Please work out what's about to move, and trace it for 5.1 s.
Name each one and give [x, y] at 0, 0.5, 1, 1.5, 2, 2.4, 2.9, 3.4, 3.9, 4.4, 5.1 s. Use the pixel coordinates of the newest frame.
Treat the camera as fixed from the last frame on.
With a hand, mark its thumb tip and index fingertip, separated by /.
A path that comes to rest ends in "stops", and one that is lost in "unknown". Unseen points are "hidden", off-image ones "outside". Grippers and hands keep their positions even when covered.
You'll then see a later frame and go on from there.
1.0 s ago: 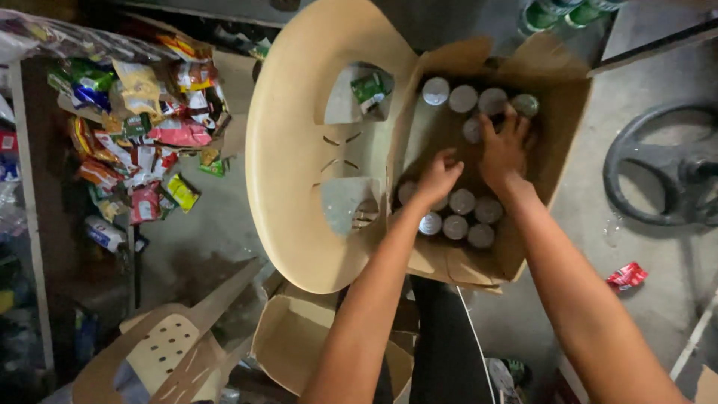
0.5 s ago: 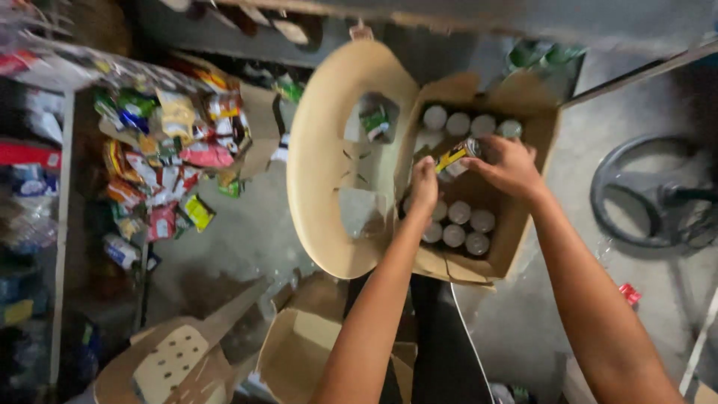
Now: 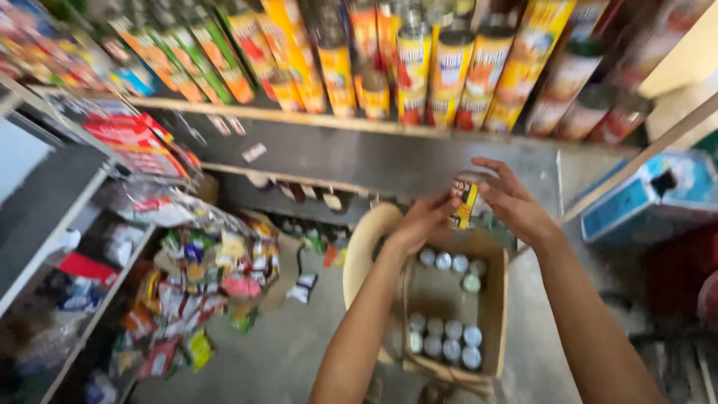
Young's Town sardine can with yellow-marked label: [466, 202] outside outside outside outside stops
green Young's Town sardine can: [471, 283] [471, 283] [471, 283] [471, 283] [471, 283] [471, 283] [471, 283] [450, 274] [461, 260] outside outside
left hand: [458, 202]/[464, 192] outside outside outside [456, 11]/outside [471, 220]/[469, 197] [457, 292]/[447, 278] [432, 286]/[426, 285] [437, 246]/[452, 247] outside [535, 19]/outside
right hand: [481, 185]/[473, 161] outside outside outside outside [488, 211]/[488, 189] [468, 279]/[480, 252] [455, 280]/[463, 260] [463, 264]/[466, 243] outside outside

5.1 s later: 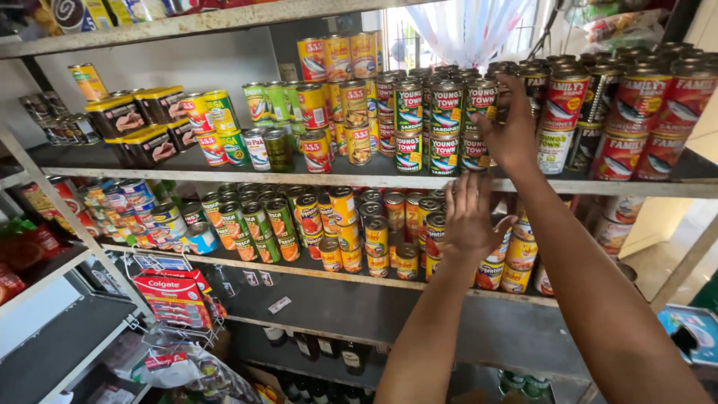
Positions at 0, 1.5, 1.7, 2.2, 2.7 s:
green and red sardine can: outside outside outside outside [481, 327]
left hand: [519, 217]/[485, 172] outside outside outside [499, 342]/[486, 315]
right hand: [477, 119]/[502, 77] outside/[474, 403] outside/[461, 394] outside/[479, 400] [489, 307]/[507, 278]

